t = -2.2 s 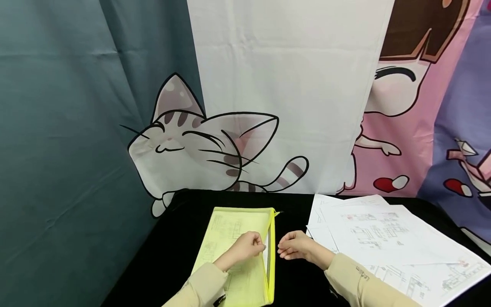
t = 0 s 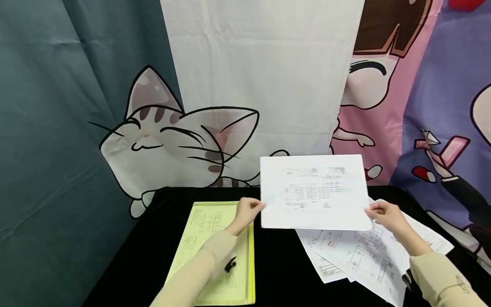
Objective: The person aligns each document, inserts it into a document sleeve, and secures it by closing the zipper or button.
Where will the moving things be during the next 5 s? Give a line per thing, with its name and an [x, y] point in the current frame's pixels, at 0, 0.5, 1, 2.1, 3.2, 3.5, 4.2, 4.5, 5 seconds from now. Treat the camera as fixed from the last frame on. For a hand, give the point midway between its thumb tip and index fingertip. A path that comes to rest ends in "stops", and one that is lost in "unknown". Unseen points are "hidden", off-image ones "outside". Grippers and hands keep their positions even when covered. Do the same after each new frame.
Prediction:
white technical drawing sheet: [314, 192] [278, 189] [281, 198] [276, 178] [252, 205] [263, 222] [272, 229] [282, 214] [288, 198]
left hand: [266, 206] [227, 209] [226, 213] [247, 192] [230, 207] [240, 219] [242, 219] [236, 217] [236, 212]
right hand: [370, 213] [334, 205] [335, 209] [306, 222] [321, 212] [309, 214] [310, 224] [315, 220] [317, 216]

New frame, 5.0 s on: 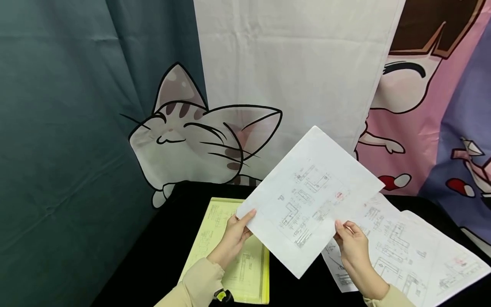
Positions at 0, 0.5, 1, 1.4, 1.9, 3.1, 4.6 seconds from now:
white technical drawing sheet: [309, 201] [300, 199] [291, 199] [277, 205] [272, 226] [289, 233] [282, 205]
left hand: [254, 211] [263, 214] [255, 213] [242, 215] [233, 226] [234, 229] [261, 210]
right hand: [338, 222] [328, 222] [319, 227] [326, 227] [335, 225] [345, 242] [319, 242]

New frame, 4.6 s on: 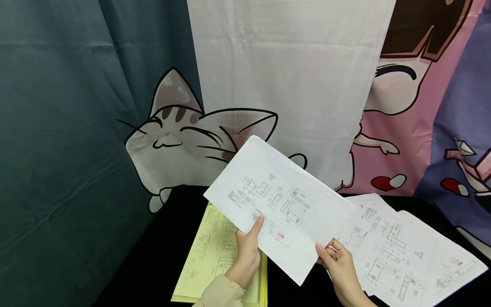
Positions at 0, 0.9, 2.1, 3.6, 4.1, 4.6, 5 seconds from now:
white technical drawing sheet: [279, 207] [277, 242] [314, 248] hidden [308, 256] [309, 251] [303, 251]
left hand: [258, 213] [257, 239] [261, 259] [260, 259] [262, 265] [262, 265] [266, 262]
right hand: [316, 244] [324, 242] [350, 255] unknown

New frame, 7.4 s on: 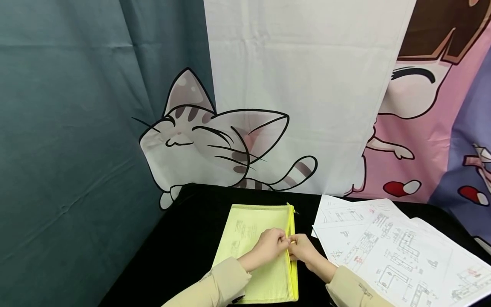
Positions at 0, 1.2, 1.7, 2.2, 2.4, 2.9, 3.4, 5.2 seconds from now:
yellow zippered document sleeve: [257, 252] [243, 250] stops
white technical drawing sheet: [259, 252] [243, 250] [243, 250] [243, 250] [243, 250] [243, 250] [243, 250] hidden
white technical drawing sheet: [399, 254] hidden hidden [392, 239] [378, 218] [327, 200] [306, 190] [331, 249]

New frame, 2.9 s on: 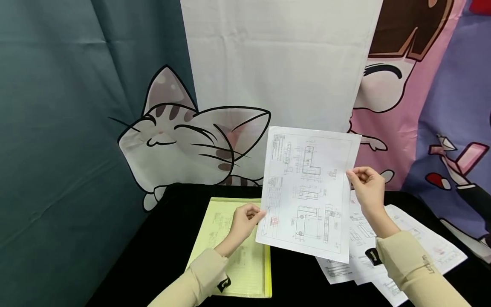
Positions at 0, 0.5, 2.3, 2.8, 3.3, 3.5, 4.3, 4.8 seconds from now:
white technical drawing sheet: [308, 192] [287, 183] [313, 239] [311, 240] [310, 242] [309, 242] [301, 242] [300, 240]
left hand: [265, 214] [249, 214] [266, 243] [259, 233] [263, 238] stops
right hand: [351, 173] [325, 190] [346, 243] unknown

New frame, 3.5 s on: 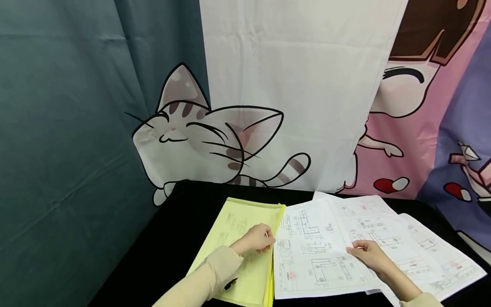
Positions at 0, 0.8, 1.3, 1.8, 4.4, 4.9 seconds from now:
white technical drawing sheet: [318, 247] [310, 247] [309, 245] [294, 246] [235, 246] [235, 246]
left hand: [273, 244] [272, 242] [274, 242] [274, 237] [321, 254] [321, 253]
right hand: [347, 254] [341, 250] [338, 247] [324, 244] unknown

